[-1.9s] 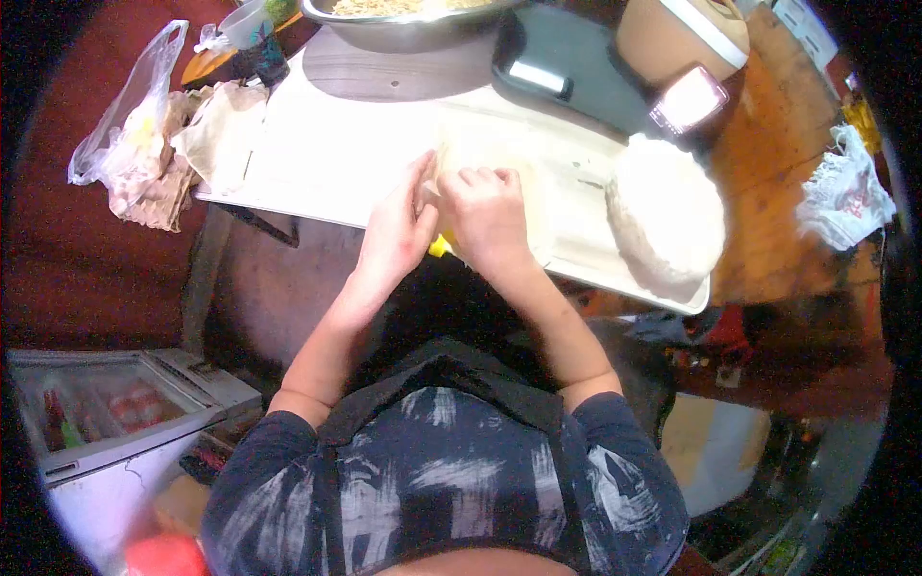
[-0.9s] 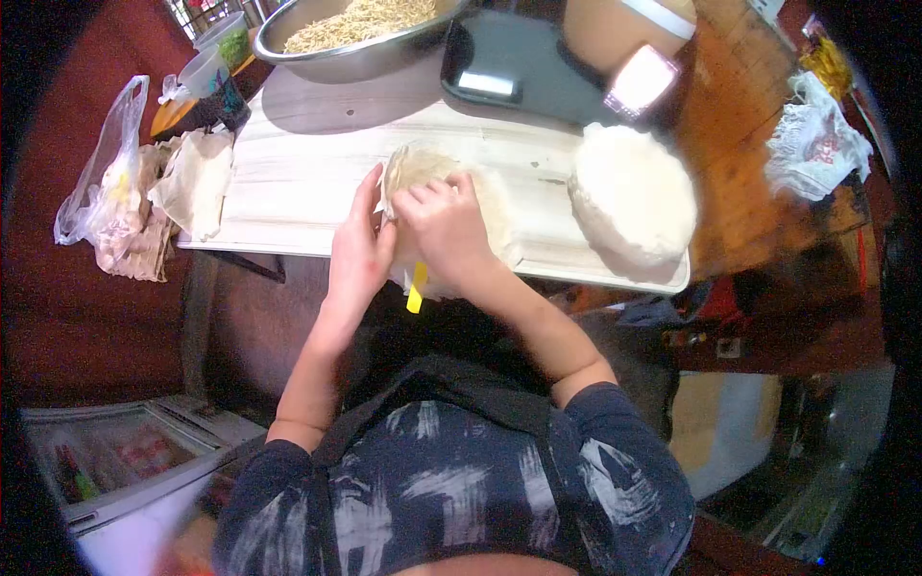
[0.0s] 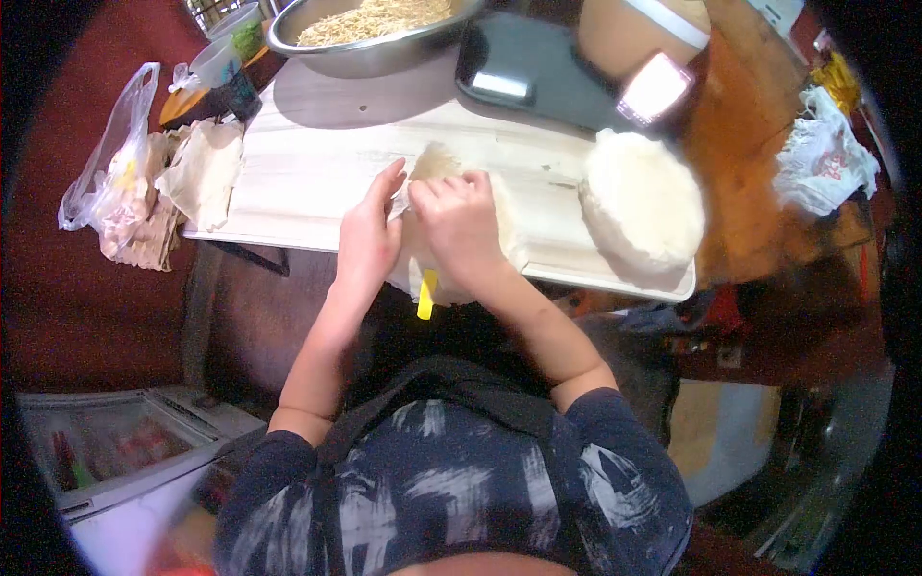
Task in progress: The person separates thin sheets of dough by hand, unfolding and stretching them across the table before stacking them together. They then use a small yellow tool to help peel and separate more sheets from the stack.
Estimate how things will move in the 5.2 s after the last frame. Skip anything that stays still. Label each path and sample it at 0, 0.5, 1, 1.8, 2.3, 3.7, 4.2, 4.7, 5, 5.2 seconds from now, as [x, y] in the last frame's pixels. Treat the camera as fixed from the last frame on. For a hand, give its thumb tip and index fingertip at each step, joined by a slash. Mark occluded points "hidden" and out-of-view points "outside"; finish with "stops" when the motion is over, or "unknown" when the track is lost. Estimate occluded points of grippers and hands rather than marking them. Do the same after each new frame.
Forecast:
thin round dough sheet: [473, 223] [466, 231] [461, 232] [456, 228] [460, 227] [475, 196] [478, 195] [503, 194] [519, 198] [526, 196]
thin round dough sheets stuck together: [418, 238] [416, 237] [410, 240] [403, 235] [399, 232] [399, 203] [395, 210] [401, 211] [407, 208] [405, 203]
small yellow strip: [426, 294] [425, 292] [422, 298] [426, 291] [422, 293] [427, 267] [434, 272] [446, 275] [460, 259] [462, 251]
left hand: [389, 208]/[399, 155] [381, 214]/[389, 159] [388, 210]/[397, 177] [368, 186]/[370, 164] [367, 170]/[365, 184] [359, 154]/[361, 156] [392, 140]/[378, 152] [361, 147]/[364, 159] stops
right hand: [418, 199]/[419, 193] [444, 185]/[444, 184] [430, 189]/[428, 174] [452, 172]/[460, 165] [464, 162]/[474, 167] [514, 165]/[518, 166] [493, 156]/[500, 157] [541, 139]/[542, 145] [564, 147]/[566, 156] [578, 142]/[576, 149]

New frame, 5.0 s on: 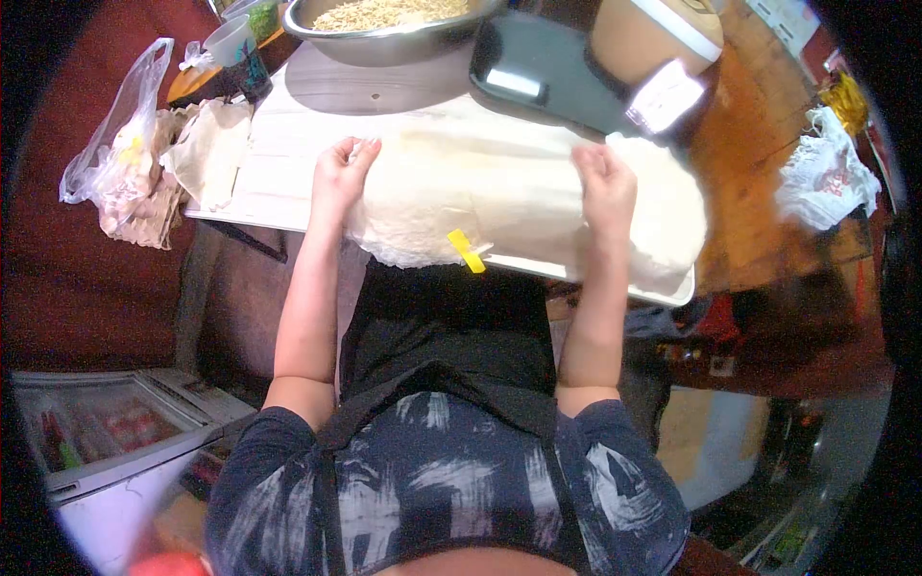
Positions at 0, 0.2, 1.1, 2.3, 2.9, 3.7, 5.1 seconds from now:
thin round dough sheet: [526, 194] [534, 193] [562, 195] [644, 198] stops
thin round dough sheets stuck together: [415, 197] [413, 193] [394, 183] [375, 178] [452, 163] [463, 189] [463, 189]
small yellow strip: [465, 251] [468, 243] [441, 212] [425, 204] [499, 230] [485, 233] [494, 223]
left hand: [376, 137]/[376, 148] [374, 138]/[376, 147] [333, 136]/[329, 145] [340, 128]/[330, 128] [412, 98]/[409, 97] [466, 233]/[463, 177] [468, 236]/[459, 179]
right hand: [575, 147]/[576, 156] [590, 143]/[586, 150] [637, 146]/[634, 154] [694, 209]/[704, 192] [576, 214]/[586, 194] [502, 242]/[509, 236] [519, 225]/[523, 226]

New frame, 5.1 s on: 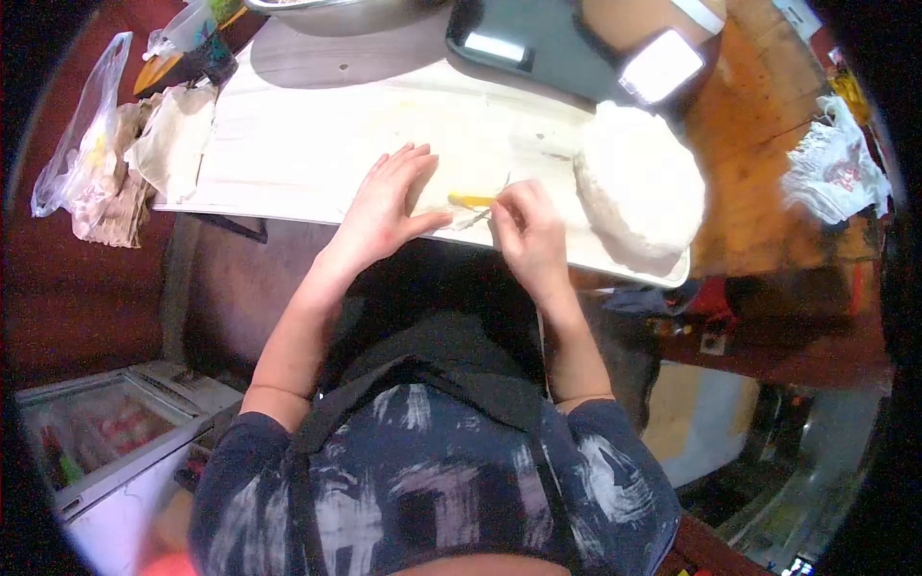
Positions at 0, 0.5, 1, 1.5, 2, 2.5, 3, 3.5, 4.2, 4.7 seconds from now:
small yellow strip: [471, 200] [466, 202] [482, 215] hidden hidden hidden hidden hidden hidden hidden
torn folded dough scrap: [173, 138] [173, 138] [173, 138] [173, 138] [173, 138] [173, 122] [62, 134] [74, 116] [103, 129] [83, 158]
left hand: [442, 214]/[431, 152] [446, 215]/[449, 167] [452, 221]/[455, 173] [193, 131]/[192, 119] [127, 141]/[112, 153] [143, 135]/[147, 130] unknown
right hand: [499, 203]/[503, 203] [493, 217]/[495, 206] [510, 228]/[513, 213] [472, 215]/[473, 206] [468, 214]/[471, 203] [493, 218]/[495, 209] [476, 206]/[477, 201] [453, 198]/[454, 192] [455, 207]/[459, 199] [471, 201]/[472, 196]

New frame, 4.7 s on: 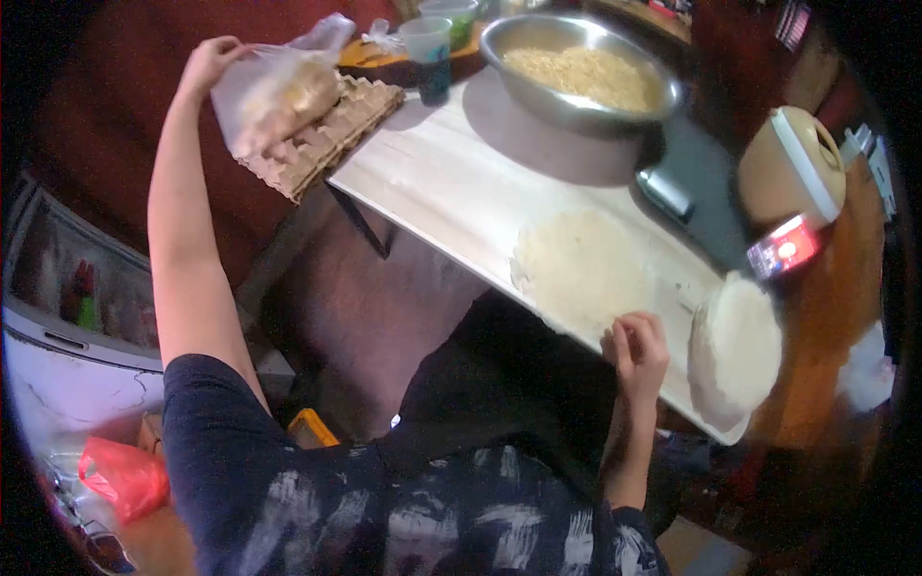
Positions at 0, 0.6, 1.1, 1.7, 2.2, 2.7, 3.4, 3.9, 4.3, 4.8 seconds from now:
thin round dough sheets stuck together: [581, 271] [581, 271] [594, 283] [592, 284] [598, 282] [586, 286] stops
left hand: [250, 44]/[244, 50] [427, 200]/[426, 195] [541, 327]/[548, 333] [558, 341]/[567, 342] [557, 334]/[552, 342] [562, 317]/[546, 295] [555, 296]/[552, 269] [561, 298]/[559, 270] [553, 295]/[554, 266] [553, 294]/[553, 262]
right hand: [620, 322]/[622, 319] [568, 335]/[579, 325] [588, 349]/[592, 346] [570, 341]/[575, 329] [576, 325]/[580, 321] [572, 325]/[578, 319] [564, 308]/[572, 299] [565, 309]/[576, 294] [567, 300]/[574, 295] [567, 298]/[574, 293]

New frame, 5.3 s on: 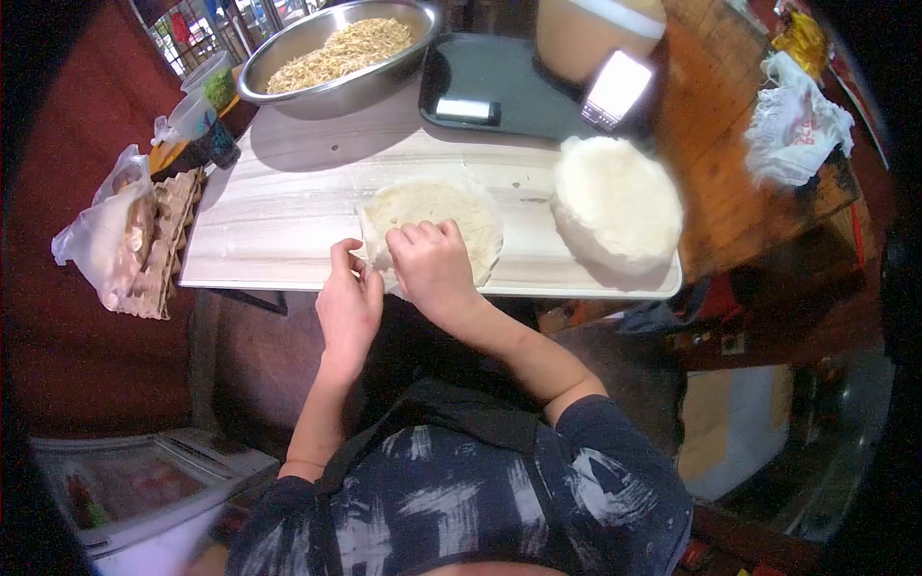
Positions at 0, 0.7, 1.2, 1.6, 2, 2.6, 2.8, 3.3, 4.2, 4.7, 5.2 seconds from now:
thin round dough sheets stuck together: [432, 236] [429, 237] [427, 238] [429, 240] [427, 242] [424, 244] [423, 246] [418, 247] [420, 250] [417, 259] [425, 261]
left hand: [372, 266]/[357, 241] [365, 265]/[332, 212] [362, 263]/[341, 208] [365, 256]/[339, 210] [368, 262]/[335, 205] [367, 258]/[334, 210] [366, 257]/[330, 205] [355, 250]/[320, 202] [357, 259]/[334, 200] [356, 256]/[341, 206] [366, 255]/[356, 211]
right hand: [395, 252]/[398, 246] [383, 265]/[385, 256] [377, 254]/[382, 242] [384, 248]/[389, 238] [381, 255]/[384, 247] [396, 241]/[393, 232] [381, 246]/[377, 237] [392, 238]/[384, 220] [405, 228]/[402, 217] [385, 245]/[385, 237] [390, 241]/[383, 225]

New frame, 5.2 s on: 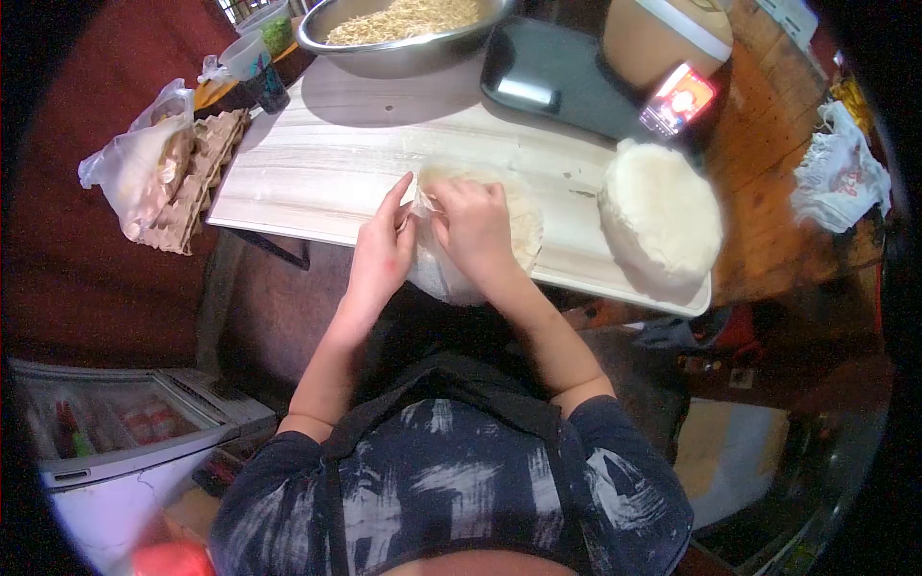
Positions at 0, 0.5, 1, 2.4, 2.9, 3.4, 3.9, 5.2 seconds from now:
thin round dough sheets stuck together: [470, 233] [465, 232] [460, 232] [449, 238] [446, 238] stops
left hand: [410, 217]/[408, 171] [397, 214]/[398, 161] [404, 213]/[400, 163] [396, 211]/[402, 168] [403, 212]/[405, 173] [382, 210]/[390, 166] [402, 206]/[407, 163] [410, 195]/[412, 181]
right hand: [438, 207]/[433, 190] [445, 203]/[441, 190] [429, 199]/[428, 191] [442, 202]/[440, 198] [439, 203]/[438, 193] [459, 191]/[461, 185] [425, 194]/[436, 170] [457, 172]/[459, 174]

